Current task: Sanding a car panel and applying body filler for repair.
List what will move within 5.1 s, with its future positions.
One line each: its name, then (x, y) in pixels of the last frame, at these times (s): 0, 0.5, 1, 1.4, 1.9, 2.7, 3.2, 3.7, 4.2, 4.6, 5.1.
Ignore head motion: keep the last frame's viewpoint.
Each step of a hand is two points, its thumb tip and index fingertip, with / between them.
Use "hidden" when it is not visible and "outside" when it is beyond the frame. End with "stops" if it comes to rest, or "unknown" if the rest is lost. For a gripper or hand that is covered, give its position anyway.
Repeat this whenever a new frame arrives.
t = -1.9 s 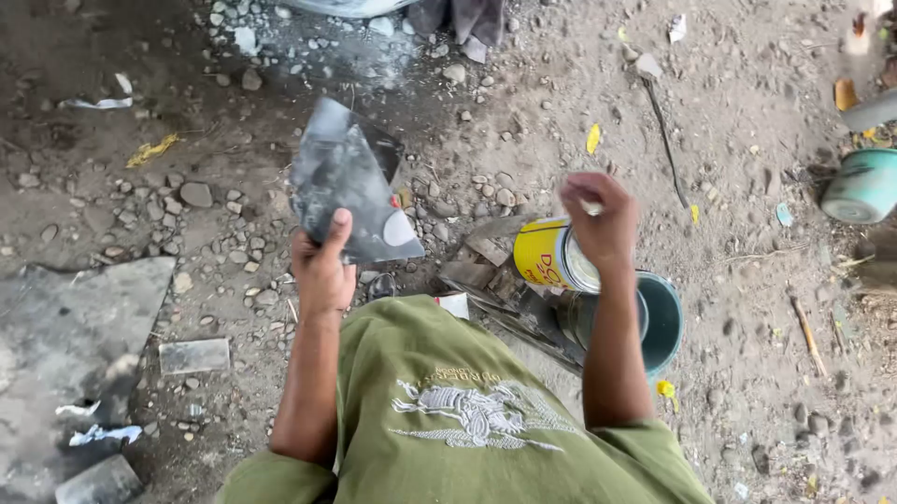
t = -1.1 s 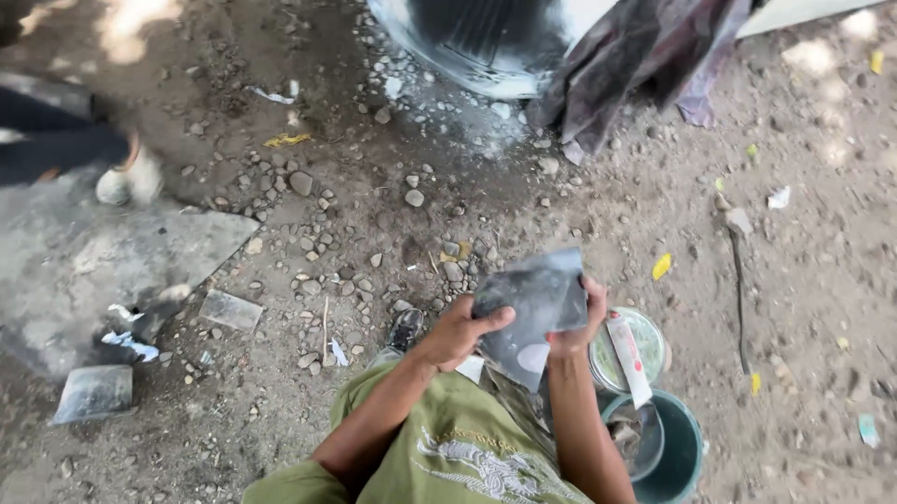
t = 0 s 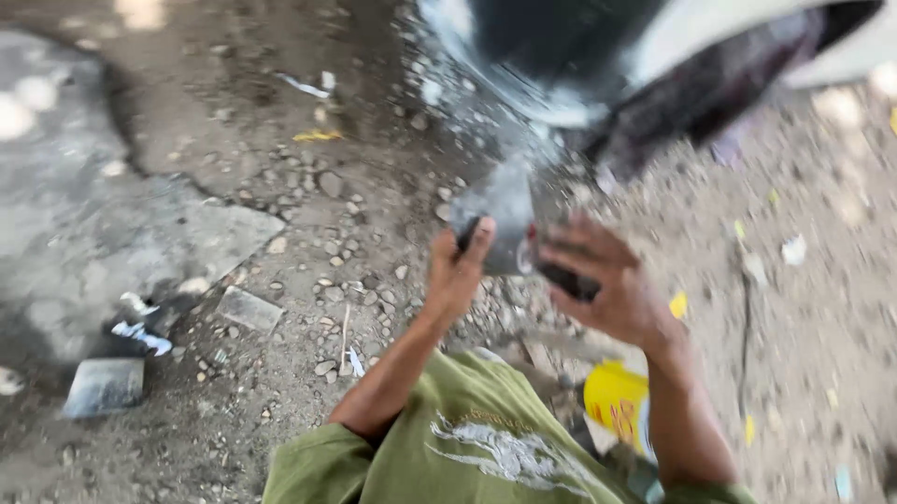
gray mixing plate with pink filler: (496, 217) (440, 184) (390, 195) (403, 178) (395, 157) (416, 84) (506, 104) (690, 63) (770, 97) (795, 89) (847, 31)
dark rectangular filler spreader: (563, 269) (498, 199) (515, 130) (483, 168) (466, 91) (490, 87) (606, 114) (717, 133) outside (869, 131) outside
left hand: (490, 226)/(484, 252) (426, 179)/(436, 173) (394, 216)/(402, 212) (408, 195)/(428, 212) (385, 171)/(398, 175) (417, 97)/(427, 111) (496, 113)/(504, 129) (687, 74)/(678, 88) (759, 92)/(736, 124) (798, 89)/(764, 121) (846, 14)/(827, 31)
right hand: (554, 284)/(552, 243) (500, 230)/(484, 193) (521, 165)/(492, 137) (504, 200)/(476, 189) (491, 139)/(458, 116) (496, 127)/(466, 89) (585, 158)/(572, 127) (701, 163)/(694, 134) (873, 140)/(886, 103) (848, 155)/(854, 123) (892, 85)/outside

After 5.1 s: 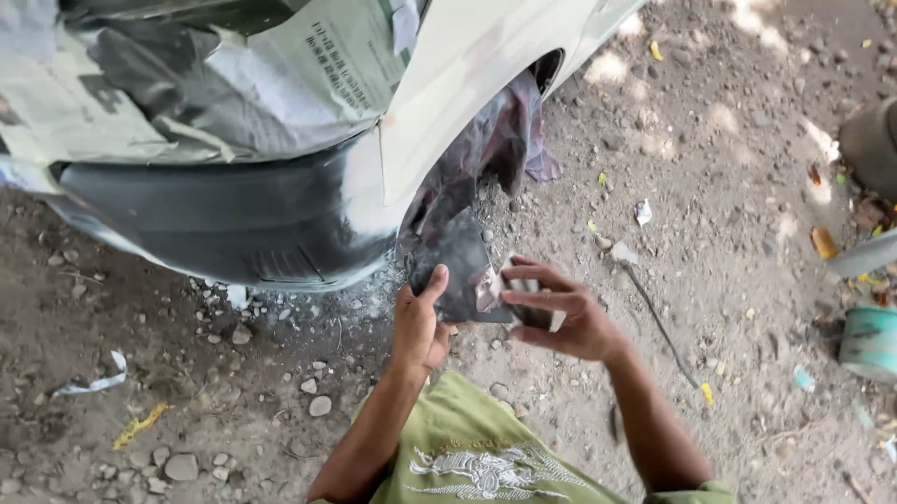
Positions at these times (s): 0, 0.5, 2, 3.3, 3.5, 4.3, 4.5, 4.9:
gray mixing plate with pink filler: (457, 269) (461, 213) (389, 321) (351, 408) (348, 414) (347, 389) (359, 372) (427, 284)
dark rectangular filler spreader: (527, 297) (508, 261) (385, 248) (340, 264) (390, 341) (417, 313) (428, 302) (494, 266)
left hand: (441, 263)/(442, 269) (456, 225)/(457, 251) (370, 344)/(370, 329) (349, 432)/(354, 416) (350, 430)/(364, 406) (342, 417)/(345, 401) (368, 391)/(371, 375) (427, 297)/(446, 318)
right hand: (515, 342)/(506, 302) (498, 295)/(483, 262) (410, 254)/(380, 261) (373, 277)/(348, 285) (415, 340)/(384, 353) unknown

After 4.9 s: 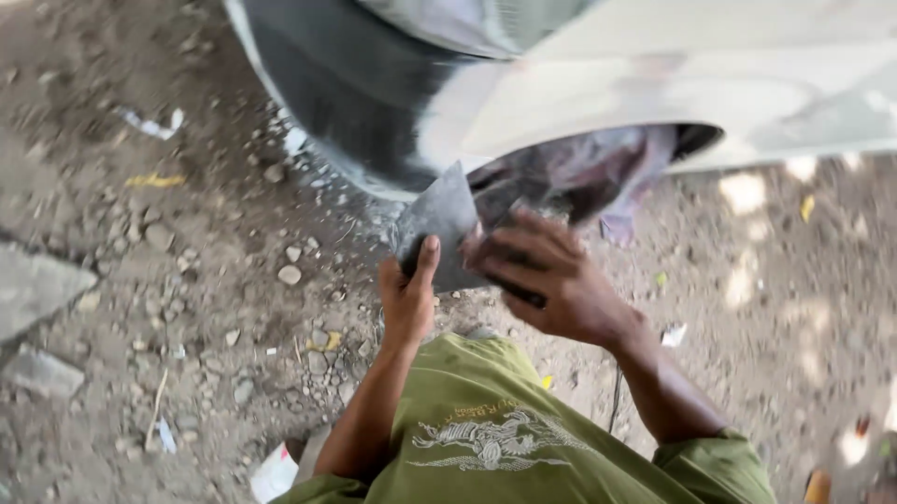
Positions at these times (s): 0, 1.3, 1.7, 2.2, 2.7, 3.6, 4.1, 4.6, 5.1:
gray mixing plate with pink filler: (443, 234) (656, 268) (638, 233) (478, 218) (414, 222) (442, 201) (586, 180) (643, 193) (652, 204)
dark rectangular filler spreader: (510, 262) (693, 322) (653, 307) (550, 248) (514, 114) (494, 162) (609, 228) (706, 223) (698, 234)
left hand: (434, 244)/(436, 276) (658, 281)/(644, 300) (636, 246)/(622, 266) (466, 216)/(462, 228) (398, 217)/(401, 216) (427, 197)/(431, 206) (585, 185)/(566, 208) (637, 181)/(634, 192) (649, 201)/(634, 220)
right hand: (508, 303)/(492, 270) (670, 344)/(676, 308) (635, 326)/(634, 292) (536, 263)/(546, 210) (515, 119)/(577, 35) (494, 174)/(509, 106) (590, 252)/(588, 223) (684, 248)/(689, 219) (683, 261)/(686, 229)

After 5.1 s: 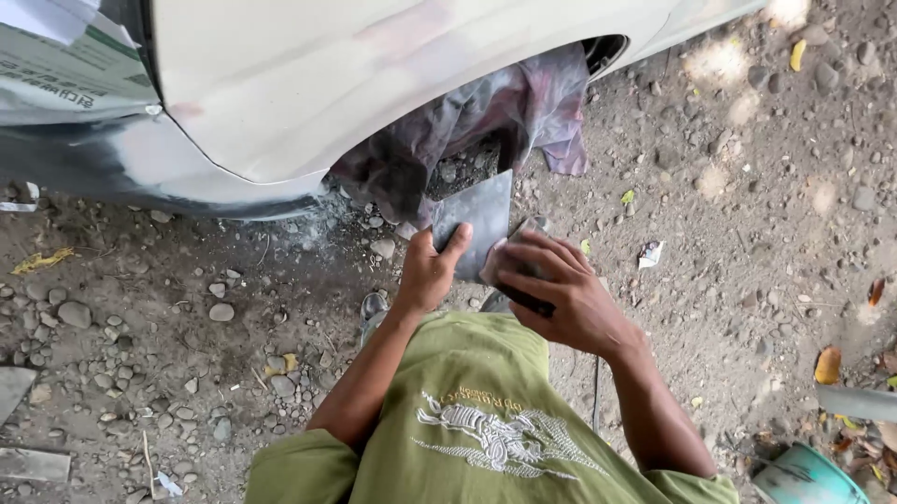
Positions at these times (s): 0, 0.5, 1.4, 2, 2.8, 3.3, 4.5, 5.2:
gray mixing plate with pink filler: (474, 224) (446, 222) (399, 260) (410, 272) (400, 283) (396, 284) stops
dark rectangular filler spreader: (523, 269) (536, 253) (516, 97) (504, 123) (464, 110) (456, 117) (458, 129) (453, 128)
left hand: (464, 225)/(458, 249) (423, 217)/(424, 222) (388, 259)/(388, 256) (400, 272)/(401, 273) (392, 283)/(393, 284) (388, 286)/(389, 289) stops
right hand: (512, 308)/(501, 271) (526, 280)/(514, 260) (492, 115)/(502, 89) (482, 141)/(489, 115) (441, 130)/(440, 110) (436, 137)/(434, 116) (436, 149)/(437, 123) (434, 149)/(434, 122)

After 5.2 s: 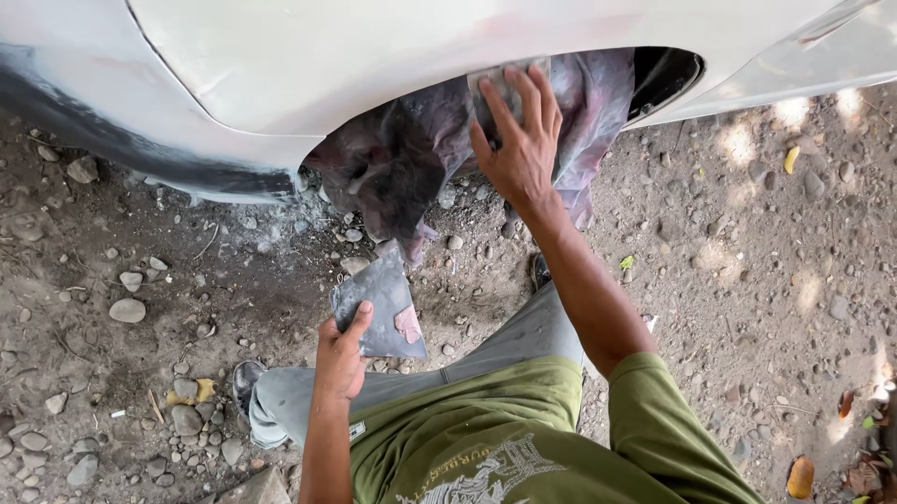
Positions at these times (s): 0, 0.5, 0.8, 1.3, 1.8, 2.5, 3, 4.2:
gray mixing plate with pink filler: (378, 308) (424, 244) (419, 243) (375, 257) (353, 300) (342, 309) (340, 313) (328, 320)
dark rectangular filler spreader: (509, 97) (494, 281) (510, 263) (480, 253) (419, 122) (371, 126) (390, 133) (373, 138)
left hand: (366, 307)/(369, 310) (409, 254)/(417, 253) (403, 238)/(397, 257) (364, 255)/(360, 278) (342, 301)/(343, 311) (330, 313)/(335, 314) (328, 317)/(334, 317) (317, 322)/(321, 328)
right hand: (474, 122)/(487, 80) (496, 332)/(481, 297) (509, 307)/(487, 286) (482, 288)/(458, 266) (397, 151)/(391, 121) (363, 151)/(345, 122) (375, 157)/(362, 127) (356, 157)/(340, 131)

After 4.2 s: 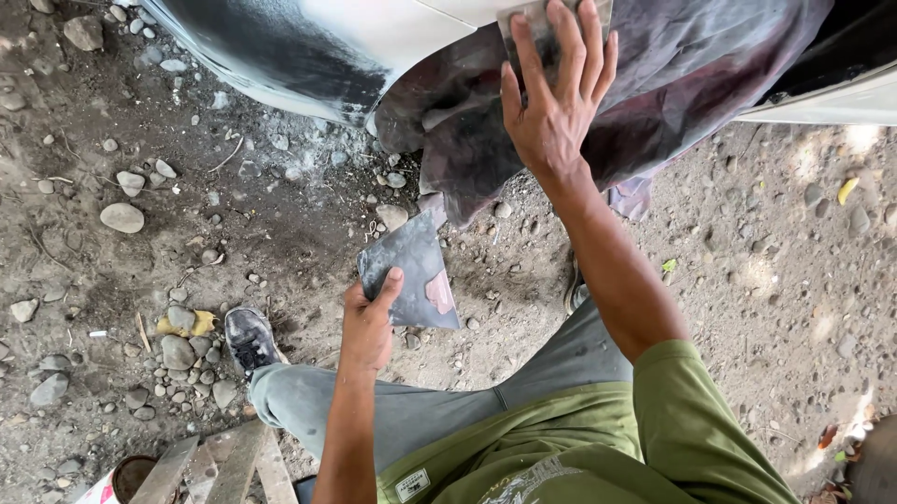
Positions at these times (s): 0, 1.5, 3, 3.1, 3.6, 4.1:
gray mixing plate with pink filler: (409, 274) (415, 270) (435, 265) (438, 263) (440, 265) (445, 260)
dark rectangular filler spreader: (555, 39) (612, 7) outside outside outside outside
left hand: (396, 275)/(397, 283) (403, 270)/(406, 273) (422, 262)/(422, 261) (425, 262)/(424, 261) (429, 260)/(430, 259) (434, 258)/(434, 257)
right hand: (515, 65)/(517, 17) (569, 34)/outside (673, 6)/outside outside (692, 4)/outside outside

